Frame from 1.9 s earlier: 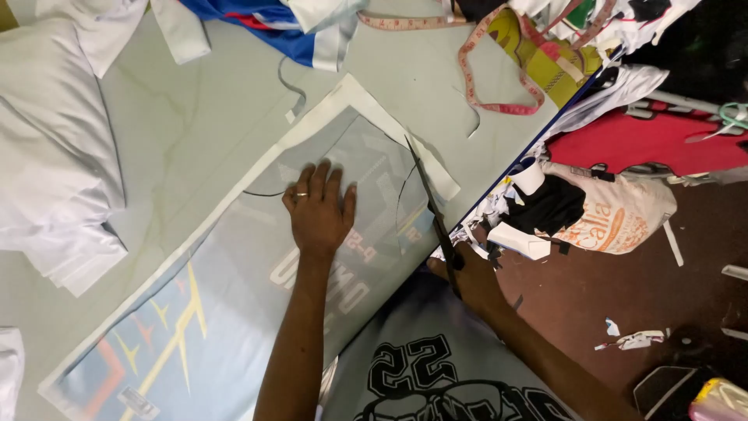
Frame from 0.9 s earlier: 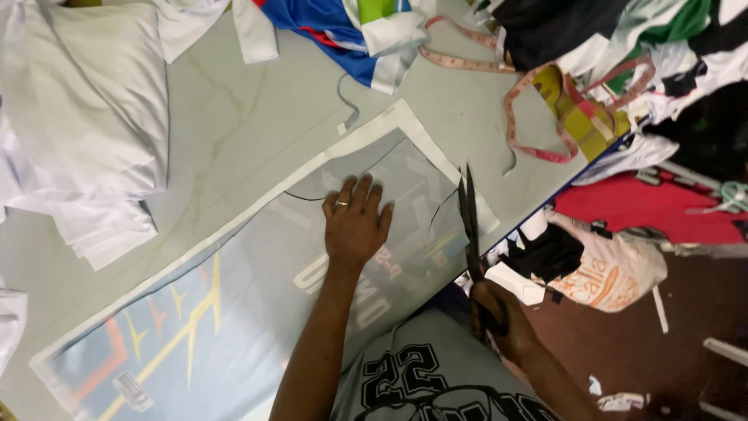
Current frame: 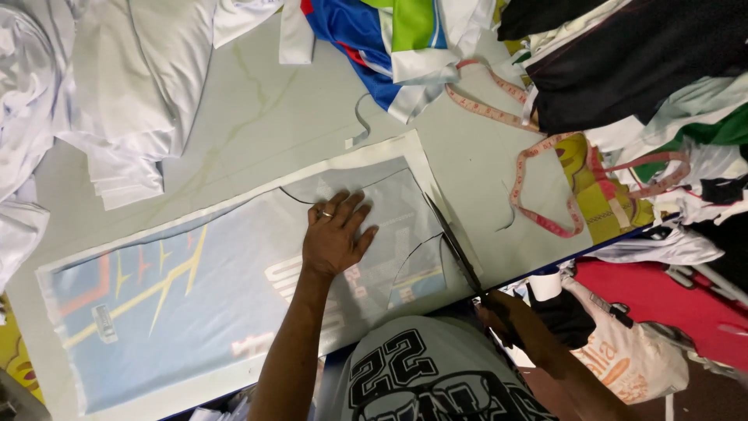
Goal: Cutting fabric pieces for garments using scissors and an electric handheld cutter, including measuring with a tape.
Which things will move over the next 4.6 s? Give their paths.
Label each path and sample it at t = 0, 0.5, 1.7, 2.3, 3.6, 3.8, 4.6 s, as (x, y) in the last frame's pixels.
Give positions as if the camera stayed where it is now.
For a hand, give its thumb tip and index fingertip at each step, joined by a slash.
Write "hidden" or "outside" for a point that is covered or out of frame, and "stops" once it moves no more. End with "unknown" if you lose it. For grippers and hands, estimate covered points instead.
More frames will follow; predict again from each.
large black scissors: (467, 271) (468, 263) (452, 247) (450, 244) (449, 240) (446, 233) (456, 235)
left hand: (374, 227)/(368, 206) (376, 227)/(371, 205) (374, 223)/(369, 202) (366, 173)/(391, 154) (385, 182)/(407, 136) (386, 183)/(407, 136) (384, 177)/(407, 136)
right hand: (477, 308)/(487, 318) (481, 303)/(489, 308) (458, 268)/(468, 295) (454, 270)/(472, 286) (454, 278)/(477, 286) (454, 271)/(467, 279) (459, 273)/(480, 276)

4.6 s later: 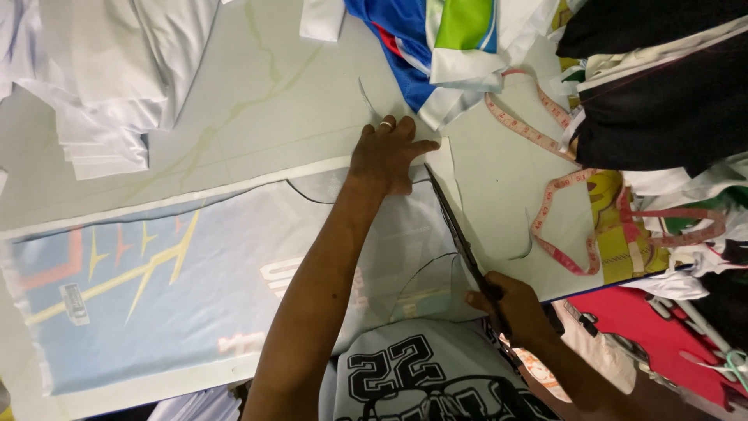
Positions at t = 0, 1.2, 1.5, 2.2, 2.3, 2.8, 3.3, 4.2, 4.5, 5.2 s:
large black scissors: (469, 257) (491, 163) (494, 165) (469, 167) (464, 169) (440, 177) (419, 188) (374, 219) (350, 226) (329, 231)
left hand: (404, 186)/(436, 144) (349, 241)/(338, 225) (350, 241)/(340, 225) (352, 239)/(340, 224) (351, 238)/(339, 224) (349, 239)/(337, 223) (353, 240)/(334, 226) (288, 213)/(284, 187) stops
right hand: (466, 297)/(488, 305) (548, 181)/(545, 162) (549, 169)/(565, 149) (519, 188)/(525, 161) (510, 194)/(507, 171) (489, 207)/(489, 181) (464, 223)/(474, 193) (393, 265)/(426, 254) (354, 277)/(392, 263) (325, 275)/(360, 279)

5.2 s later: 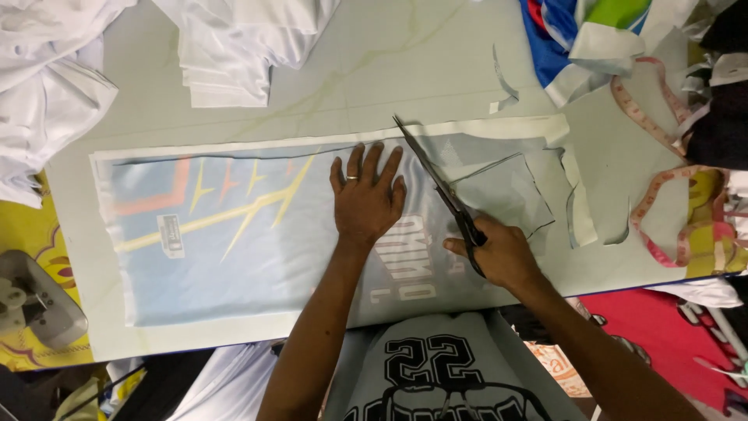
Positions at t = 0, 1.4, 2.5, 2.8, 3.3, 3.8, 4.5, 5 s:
large black scissors: (446, 195) (511, 146) (487, 133) (491, 128) (468, 128) (451, 132) (425, 140) (395, 148)
left hand: (398, 178)/(401, 150) (311, 165)/(312, 153) (367, 169)/(355, 154) (365, 169)/(353, 156) (366, 172)/(349, 153) (367, 173)/(351, 149) (368, 178)/(354, 158) (368, 179)/(355, 160)
right hand: (440, 238)/(471, 247) (574, 158)/(571, 147) (543, 161)/(542, 131) (546, 147)/(557, 127) (522, 148)/(534, 120) (501, 155)/(516, 121) (478, 170)/(484, 138) (438, 179)/(460, 152)

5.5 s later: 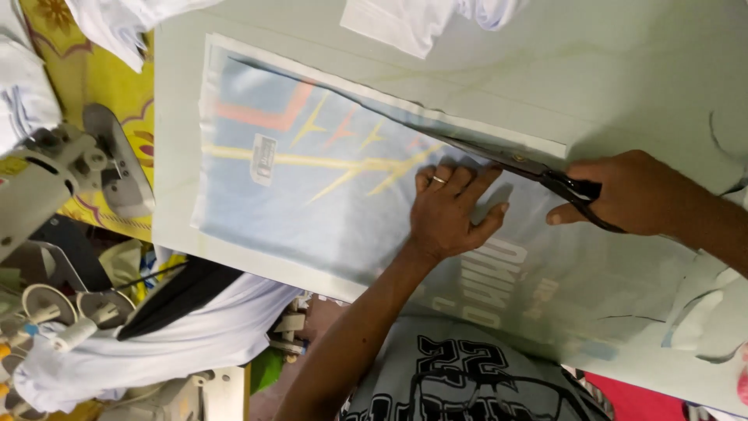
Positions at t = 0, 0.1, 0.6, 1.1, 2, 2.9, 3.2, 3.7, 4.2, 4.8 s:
large black scissors: (519, 164) (507, 164) (487, 157) (470, 152) (415, 129) (472, 148) (463, 140) (415, 125) (388, 113) (338, 93)
left hand: (504, 203)/(497, 169) (499, 212)/(493, 177) (233, 70)/(201, 37) (228, 43)/outside (228, 51)/outside (217, 232)/(212, 240) (217, 234)/(215, 240) (256, 167)/(238, 150) (274, 121)/(252, 99) (274, 122)/(247, 97)
right hand: (551, 224)/(576, 208) (537, 228)/(556, 202) (515, 220)/(551, 199) (495, 212)/(532, 193) (436, 184)/(476, 165) (502, 213)/(524, 175) (488, 206)/(520, 173) (442, 182)/(480, 157) (409, 180)/(452, 143) (362, 155)/(403, 129)

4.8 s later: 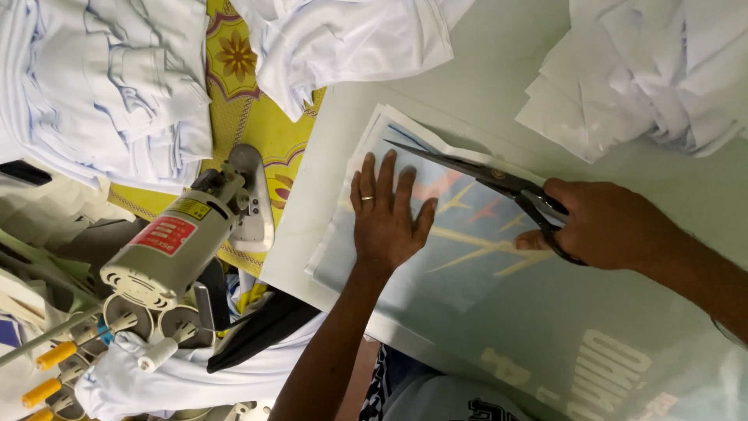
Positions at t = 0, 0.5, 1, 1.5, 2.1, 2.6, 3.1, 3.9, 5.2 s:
large black scissors: (497, 179) (474, 167) (460, 155) (503, 165) outside outside outside outside outside
light blue printed jersey panel: (532, 292) (532, 292) (532, 292) (532, 292) (532, 292) (532, 292) (532, 292) (491, 270) (702, 331)
left hand: (433, 198)/(411, 171) (429, 198)/(408, 170) (427, 196)/(406, 169) (429, 193)/(412, 166) (467, 203)/(452, 177) outside outside (642, 370)/(642, 347) (493, 365)/(496, 355)
right hand: (516, 245)/(562, 227) (495, 229)/(537, 216) (480, 217)/(527, 201) (502, 227)/(533, 204) outside outside outside outside outside

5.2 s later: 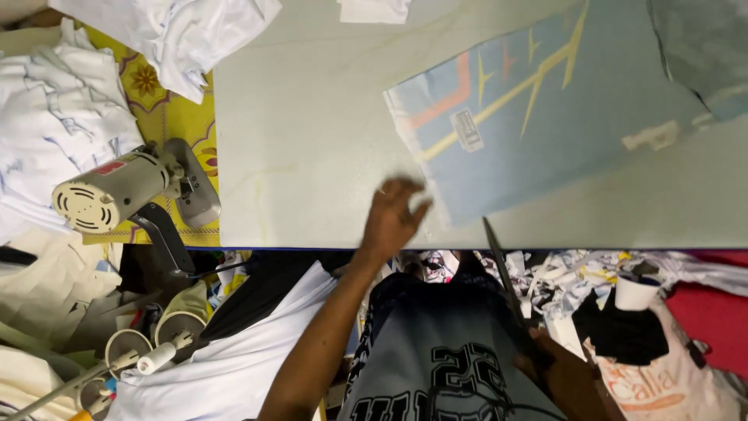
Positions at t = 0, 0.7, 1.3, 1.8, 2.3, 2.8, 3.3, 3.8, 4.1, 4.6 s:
large black scissors: (511, 295) (470, 265) (458, 238) (449, 216) (441, 195) (432, 169) (423, 148) (492, 163) (716, 166) outside
light blue printed jersey panel: (579, 105) (579, 105) (579, 105) (579, 105) (579, 105) (579, 105) (579, 105) (579, 105) (569, 111) (418, 157)
narrow white fabric strip: hidden (421, 187) (418, 174) (417, 169) (414, 157) (413, 150) (410, 148) (427, 241) hidden hidden
left hand: (429, 202)/(425, 190) (442, 232)/(446, 233) (441, 235)/(439, 239) (440, 238)/(436, 242) (413, 164)/(414, 159) (414, 161)/(414, 165) (412, 164)/(413, 167) (420, 280)/(420, 265) (464, 199)/(457, 169) (293, 190)/(266, 182)
right hand: (515, 360)/(531, 332) (469, 315)/(488, 321) (451, 280)/(470, 290) (441, 255)/(466, 274) (437, 231)/(461, 259) (430, 199)/(451, 226) (424, 176)/(441, 202) (502, 195)/(509, 211) (670, 193)/(683, 206) (737, 198)/(740, 210)

